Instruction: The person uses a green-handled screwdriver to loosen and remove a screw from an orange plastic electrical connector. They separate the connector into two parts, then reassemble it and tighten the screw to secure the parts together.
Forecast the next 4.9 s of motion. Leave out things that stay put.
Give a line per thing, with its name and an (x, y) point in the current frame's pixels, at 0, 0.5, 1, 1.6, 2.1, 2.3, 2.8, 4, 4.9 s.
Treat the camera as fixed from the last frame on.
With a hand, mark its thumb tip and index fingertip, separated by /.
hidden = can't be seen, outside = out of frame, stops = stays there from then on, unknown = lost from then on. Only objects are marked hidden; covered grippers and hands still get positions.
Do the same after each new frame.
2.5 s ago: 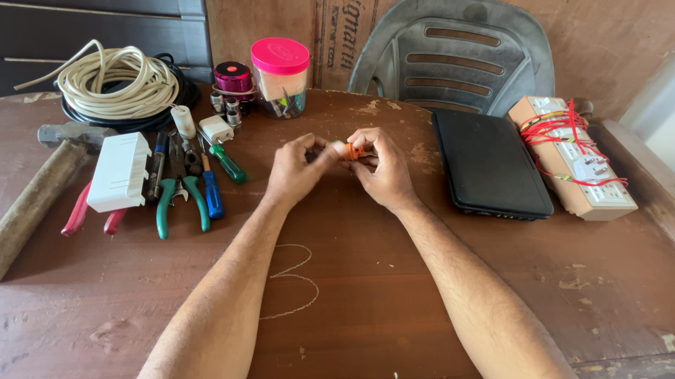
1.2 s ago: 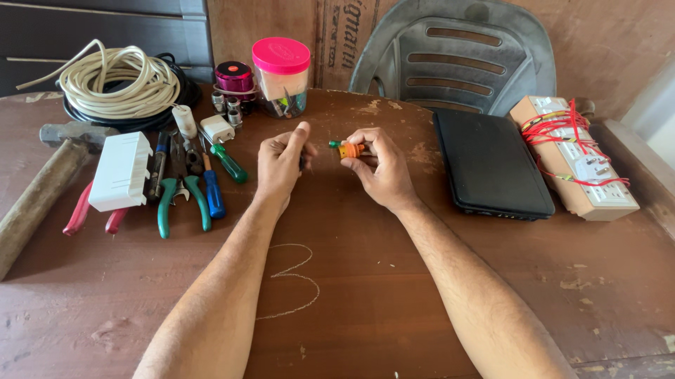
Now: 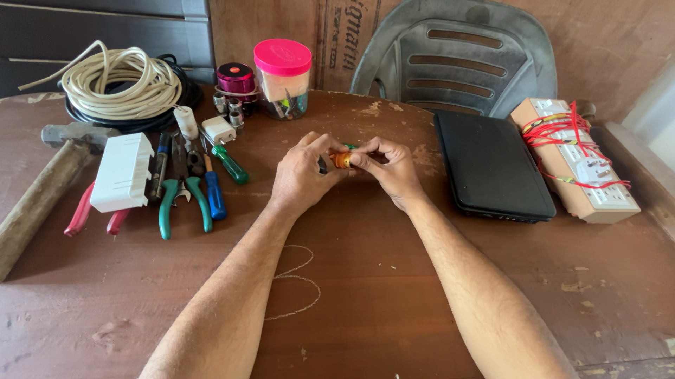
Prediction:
orange plastic connector: (341, 160) (339, 163) (341, 157) (338, 154) (339, 148) (339, 147) (342, 145) (344, 151) (360, 139)
dark gray connector cap: (322, 165) (322, 165) (318, 162) (318, 160) (313, 158) (313, 158) (313, 157) (308, 155) (307, 154)
left hand: (352, 174)/(339, 151) (354, 178)/(338, 154) (356, 172)/(339, 146) (348, 171)/(337, 143) (349, 162)/(337, 137) (349, 161)/(337, 138) (345, 153)/(337, 139) (334, 142)/(337, 137) (298, 123)/(319, 139)
right hand: (353, 156)/(354, 156) (352, 156)/(352, 157) (366, 143)/(360, 138) (349, 155)/(350, 156) (373, 140)/(377, 124) (374, 134)/(368, 138) (348, 156)/(351, 150) (345, 163)/(350, 143) (363, 144)/(363, 133)

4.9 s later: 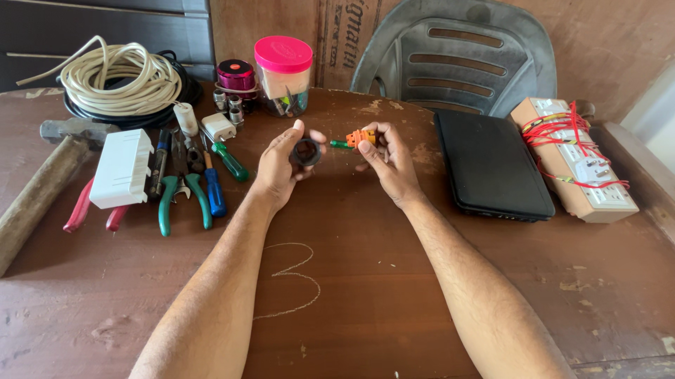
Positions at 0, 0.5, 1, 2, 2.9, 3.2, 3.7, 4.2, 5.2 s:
orange plastic connector: (360, 138) (358, 138) (370, 137) (353, 147) (346, 147) (346, 148) (346, 145) (348, 145) (367, 134)
dark gray connector cap: (306, 153) (305, 155) (302, 151) (332, 147) (334, 145) (336, 146) (337, 146) (338, 144) (326, 151)
left hand: (298, 121)/(319, 138) (296, 123)/(318, 134) (288, 126)/(313, 130) (338, 162)/(333, 135) (337, 161)/(334, 134) (338, 162)/(335, 135) (340, 161)/(337, 136) (339, 158)/(333, 135) (336, 161)/(332, 136)
right hand: (362, 143)/(363, 132) (361, 144)/(362, 133) (377, 136)/(366, 121) (347, 161)/(359, 144) (347, 158)/(348, 141) (348, 158)/(349, 144) (349, 154)/(350, 138) (348, 154)/(351, 142) (370, 140)/(365, 119)

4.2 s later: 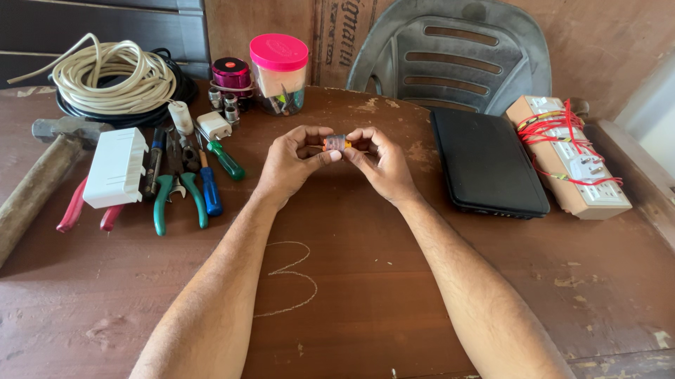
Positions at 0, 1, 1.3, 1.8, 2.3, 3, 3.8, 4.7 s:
orange plastic connector: (346, 143) (365, 132) (347, 143) (349, 146) (345, 144) (345, 145) (343, 154) (340, 143)
dark gray connector cap: (335, 142) (324, 149) (327, 147) (331, 144) (313, 170) (306, 156) (306, 154) (305, 151)
left hand: (337, 157)/(330, 133) (334, 159)/(329, 134) (336, 160)/(333, 135) (336, 153)/(335, 134) (326, 139)/(324, 150) (336, 154)/(335, 147) (337, 148)/(327, 149) (334, 142)/(335, 134)
right hand: (346, 152)/(349, 141) (368, 138)/(363, 117) (352, 149)/(350, 131) (344, 157)/(348, 140) (348, 152)/(349, 136) (345, 154)/(344, 137) (343, 163)/(350, 131) (359, 140)/(352, 125)

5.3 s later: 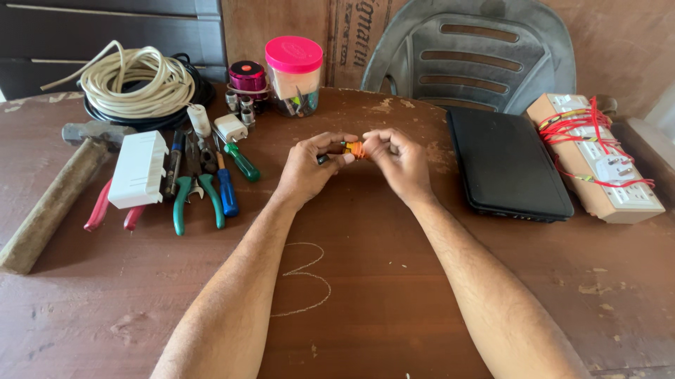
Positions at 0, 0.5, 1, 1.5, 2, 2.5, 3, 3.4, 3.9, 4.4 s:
left hand: (351, 159)/(354, 137) (350, 159)/(353, 137) (346, 145)/(344, 142) (352, 149)/(342, 153) (347, 153)/(343, 149) (347, 151)/(344, 151) (347, 146)/(341, 155) (344, 144)/(341, 150) stops
right hand: (368, 144)/(366, 142) (369, 145)/(362, 137) (356, 161)/(362, 145) (359, 160)/(361, 147) (353, 157)/(359, 136) (351, 159)/(358, 135) (357, 162)/(357, 146) (349, 157)/(356, 138) (354, 153)/(361, 133) (353, 151)/(360, 130)

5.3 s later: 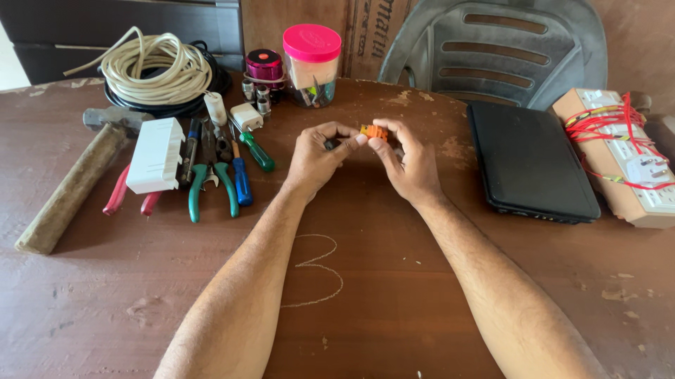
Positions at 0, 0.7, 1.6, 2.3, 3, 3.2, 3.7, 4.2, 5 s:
orange plastic connector: (373, 133) (376, 132) (370, 123) (357, 139) (360, 144) stops
dark gray connector cap: (331, 144) (330, 149) (327, 144) (340, 139) (349, 141) (349, 137) (351, 137) stops
left hand: (365, 141)/(360, 138) (329, 114)/(342, 129) (308, 118)/(334, 127) (326, 126)/(344, 125) (341, 134)/(349, 127) (343, 138)/(347, 122) (343, 133)/(349, 120) (344, 133)/(344, 126) (344, 132)/(349, 129)
right hand: (372, 146)/(376, 127) (371, 145)/(381, 126) (370, 128)/(375, 107) (356, 152)/(363, 130) (362, 153)/(362, 136) stops

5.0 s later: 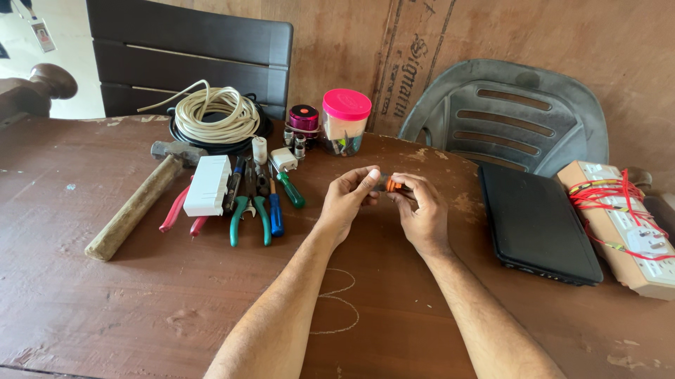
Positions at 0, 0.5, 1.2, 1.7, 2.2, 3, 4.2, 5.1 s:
dark gray connector cap: (381, 183) (379, 182) (376, 182) (357, 188) (356, 187) (358, 189) stops
left hand: (375, 174)/(379, 171) (373, 171)/(379, 170) (372, 172)/(375, 165) (351, 168)/(364, 170) (377, 172)/(380, 180) (385, 181)/(381, 183) (391, 189)/(389, 184) (388, 183)/(386, 184)
right hand: (393, 193)/(395, 177) (394, 192)/(394, 180) (389, 191)/(395, 173) (395, 187)/(398, 175) (391, 190)/(394, 173) (401, 182)/(404, 174) (413, 180)/(403, 172) (396, 187)/(397, 173)

